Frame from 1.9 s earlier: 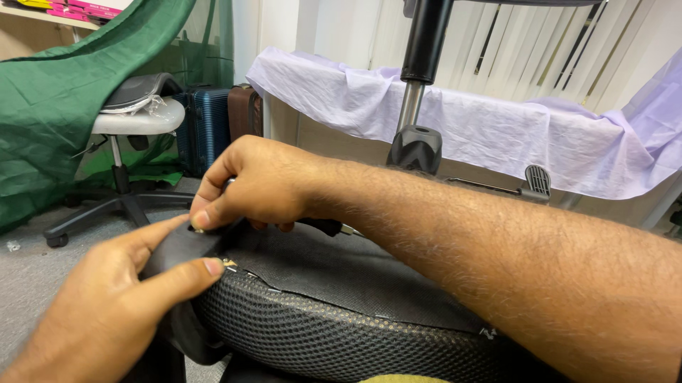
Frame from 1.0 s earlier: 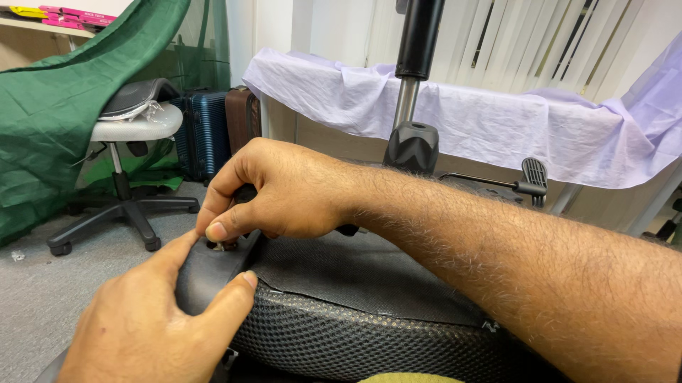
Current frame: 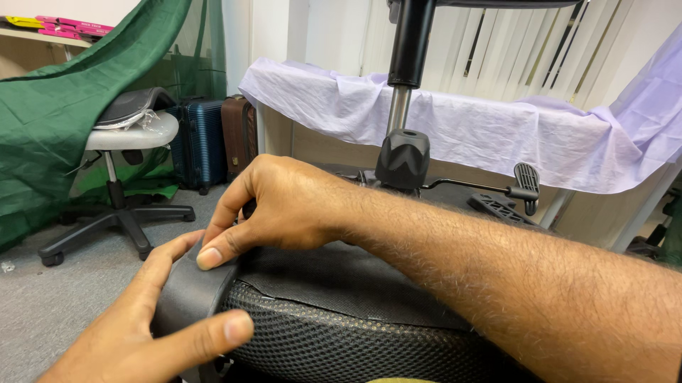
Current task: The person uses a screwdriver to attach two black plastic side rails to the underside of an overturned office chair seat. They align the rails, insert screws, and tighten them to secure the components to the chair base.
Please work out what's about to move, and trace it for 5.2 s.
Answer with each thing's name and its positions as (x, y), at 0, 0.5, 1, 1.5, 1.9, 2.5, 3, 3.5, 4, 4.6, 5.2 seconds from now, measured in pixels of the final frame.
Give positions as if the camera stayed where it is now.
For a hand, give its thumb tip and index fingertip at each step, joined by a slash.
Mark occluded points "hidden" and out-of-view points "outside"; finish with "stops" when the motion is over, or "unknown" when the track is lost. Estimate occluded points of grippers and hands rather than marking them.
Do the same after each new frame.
black-handled screwdriver: (249, 207) (346, 197) (438, 188) (456, 178) (473, 169) (495, 158) (243, 206) (240, 208) (251, 211) (225, 209) (240, 228)
silver screw: (213, 252) (215, 251) (217, 249) (217, 249) (217, 249) (217, 249) (215, 249) (213, 248) (211, 248) (177, 241) hidden
black plastic lattice side rail: (206, 277) (205, 267) (239, 226) (239, 220) (235, 234) (238, 228) (205, 264) (203, 267) (210, 266) (176, 262) (207, 279)
black office chair with mesh seat: (357, 279) (357, 279) (357, 279) (396, 255) (401, 265) (359, 282) stops
left hand: (228, 319)/(192, 242) (220, 288)/(189, 245) (233, 287)/(201, 239) (230, 279)/(218, 236) (221, 295)/(208, 244) (232, 281)/(212, 239) (211, 302)/(208, 228) (231, 337)/(188, 232) (247, 327)/(188, 225) (194, 325)/(172, 228) (227, 344)/(182, 239)
right hand: (209, 264)/(217, 245) (210, 253)/(217, 239) (364, 162)/(368, 173) (594, 262)/(577, 292) (615, 292)/(592, 321) (449, 203)/(441, 181) (210, 254)/(204, 238) (206, 257)/(202, 242) (216, 256)/(207, 247) (188, 246)/(179, 239) (218, 263)/(207, 261)

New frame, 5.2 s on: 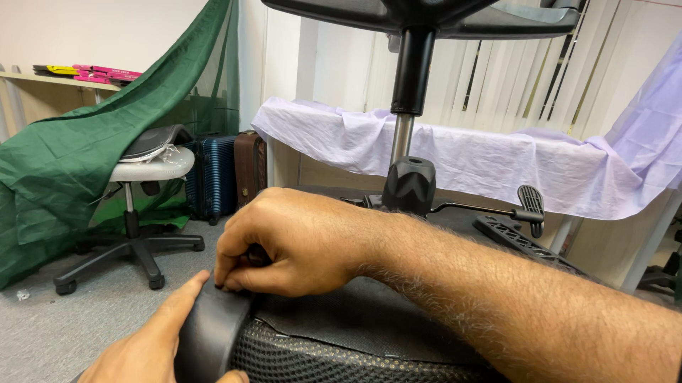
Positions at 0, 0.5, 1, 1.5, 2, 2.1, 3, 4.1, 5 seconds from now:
black-handled screwdriver: (257, 254) (257, 249) (246, 258) (256, 256) (266, 252) (268, 254) (265, 253) (265, 266) (270, 249)
silver screw: hidden hidden hidden hidden hidden (232, 285) (226, 279) (221, 281) (222, 271)
black plastic lattice side rail: (222, 303) (214, 297) (209, 296) (212, 302) (219, 301) (217, 301) (214, 294) (211, 298) (222, 277)
left hand: (239, 369)/(199, 264) (234, 351)/(191, 266) (234, 305)/(217, 272) (227, 359)/(205, 256) (232, 356)/(209, 261) (234, 355)/(207, 261) (215, 347)/(212, 262) (227, 360)/(204, 256) (210, 346)/(213, 285)
right hand: (236, 287)/(225, 286) (228, 284)/(217, 275) (223, 283)/(223, 274) (231, 286)/(222, 281) (241, 287)/(226, 284) (247, 289)/(221, 287) (268, 282)/(220, 282) (266, 290)/(206, 285) (256, 292)/(211, 276)

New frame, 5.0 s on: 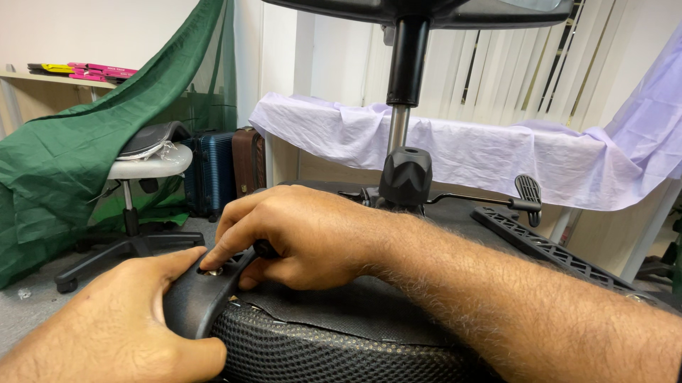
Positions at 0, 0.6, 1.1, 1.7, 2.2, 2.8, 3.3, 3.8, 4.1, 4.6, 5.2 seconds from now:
black-handled screwdriver: (265, 249) (249, 226) (250, 225) (338, 230) (405, 199) hidden hidden (474, 150) (261, 215) (325, 233) (232, 229)
silver screw: (214, 271) (218, 273) (227, 277) (224, 259) (232, 254) (232, 254) (232, 254) (232, 254) (238, 262) (224, 265) hidden
black plastic lattice side rail: (218, 279) (216, 287) (221, 296) (216, 276) (250, 225) (243, 232) (242, 236) (249, 241) (222, 279) (220, 286) (198, 289)
black office chair with mesh seat: (362, 305) (362, 305) (362, 305) (362, 305) (362, 305) (404, 268) (401, 272) (359, 304) stops
left hand: (207, 347)/(210, 287) (218, 346)/(197, 266) (206, 355)/(196, 283) (259, 354)/(209, 257) (255, 332)/(202, 244) (252, 333)/(193, 252) (243, 339)/(199, 251) (253, 349)/(216, 260) (256, 354)/(204, 265) (256, 342)/(204, 271) (225, 313)/(191, 261)
right hand: (252, 292)/(206, 277) (227, 277)/(221, 266) (236, 281)/(232, 276) (231, 265)/(224, 258) (290, 186)/(272, 165) (610, 259)/(612, 296) (663, 308)/(639, 318) (457, 185)/(453, 173) (231, 272)/(215, 266) (217, 257)/(238, 263) (207, 271)/(209, 259)

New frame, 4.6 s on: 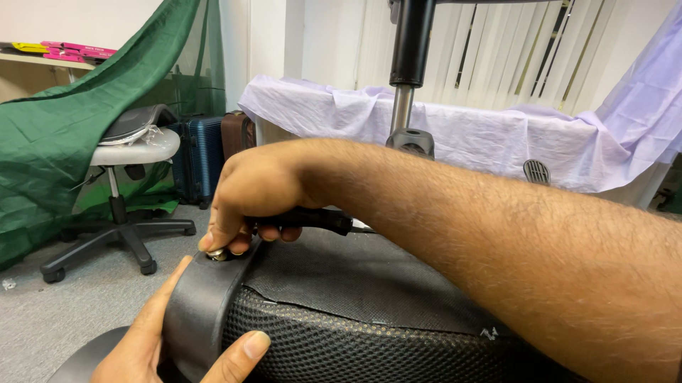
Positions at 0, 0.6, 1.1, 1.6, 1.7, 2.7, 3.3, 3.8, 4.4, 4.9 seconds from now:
black-handled screwdriver: (320, 220) (223, 216) (231, 217) (230, 222) (230, 218) (241, 226) (230, 224) (222, 211) (252, 240) (259, 255)
silver screw: (216, 253) hidden hidden (200, 256) (200, 256) (206, 258) (196, 252) (189, 244) (209, 261) hidden
black plastic lattice side rail: (211, 277) (188, 280) (197, 282) (193, 278) (194, 275) (201, 280) (189, 275) (180, 266) (201, 282) (208, 276)
left hand: (250, 332)/(193, 262) (217, 304)/(179, 252) (220, 306)/(182, 259) (215, 308)/(172, 257) (216, 306)/(173, 255) (225, 330)/(179, 265) (212, 328)/(170, 262) (203, 321)/(186, 252) (214, 342)/(169, 274) (199, 309)/(186, 257)
right hand: (208, 246)/(230, 252) (197, 261)/(199, 248) (205, 268)/(194, 251) (207, 257)/(198, 254) (209, 258)/(204, 252) (220, 258)/(206, 253) (203, 255)/(201, 246) (194, 247)/(187, 238) (233, 265)/(219, 266) (260, 278)/(212, 262)

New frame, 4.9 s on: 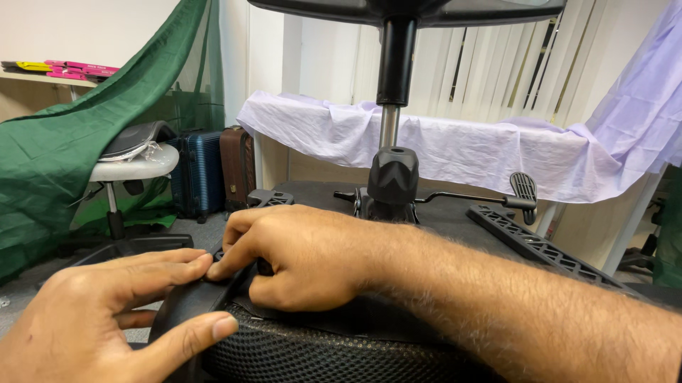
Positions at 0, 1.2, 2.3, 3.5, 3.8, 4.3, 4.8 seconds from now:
black-handled screwdriver: (263, 267) (259, 141) (236, 154) (223, 149) (222, 155) (221, 162) (208, 160)
black plastic lattice side rail: (213, 287) (245, 246) (250, 244) (239, 249) stops
left hand: (204, 320)/(192, 268) (202, 302)/(203, 271) (203, 288)/(212, 268) (216, 142)/(224, 142) (225, 152)/(225, 147) (220, 154)/(229, 154) (192, 154)/(224, 156)
right hand: (264, 291)/(217, 274) (257, 43)/(245, 13) (215, 49)/(210, 29) (211, 44)/(193, 8) (207, 45)/(191, 28) (191, 69)/(183, 44) (180, 60)/(156, 6)

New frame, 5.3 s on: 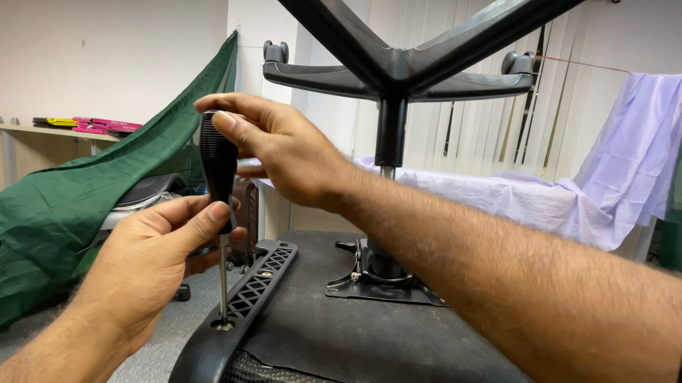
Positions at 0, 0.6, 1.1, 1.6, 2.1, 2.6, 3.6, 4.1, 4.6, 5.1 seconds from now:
black-handled screwdriver: (222, 213) (235, 211) (232, 211) (226, 214) (231, 222) (226, 224) (226, 224) (223, 241) (224, 217) (224, 204)
silver screw: (224, 327) (223, 322) (223, 325) (220, 330) (218, 335) (221, 341) (225, 338) (215, 355) (223, 331) (224, 336)
left hand: (220, 204)/(238, 211) (231, 201)/(245, 198) (222, 200)/(245, 203) (227, 211)/(240, 215) (217, 214)/(245, 217) (218, 216)/(245, 220) (228, 215)/(248, 223) (212, 222)/(246, 241) (207, 197)/(249, 211) (236, 210)/(248, 241)
right hand: (213, 122)/(194, 105) (224, 135)/(215, 107) (224, 131)/(209, 108) (221, 119)/(194, 104) (219, 145)/(206, 126) (200, 153)/(205, 136) (206, 158)/(194, 133) (197, 173)/(210, 154) (206, 142)/(188, 112) (203, 143)/(190, 113)

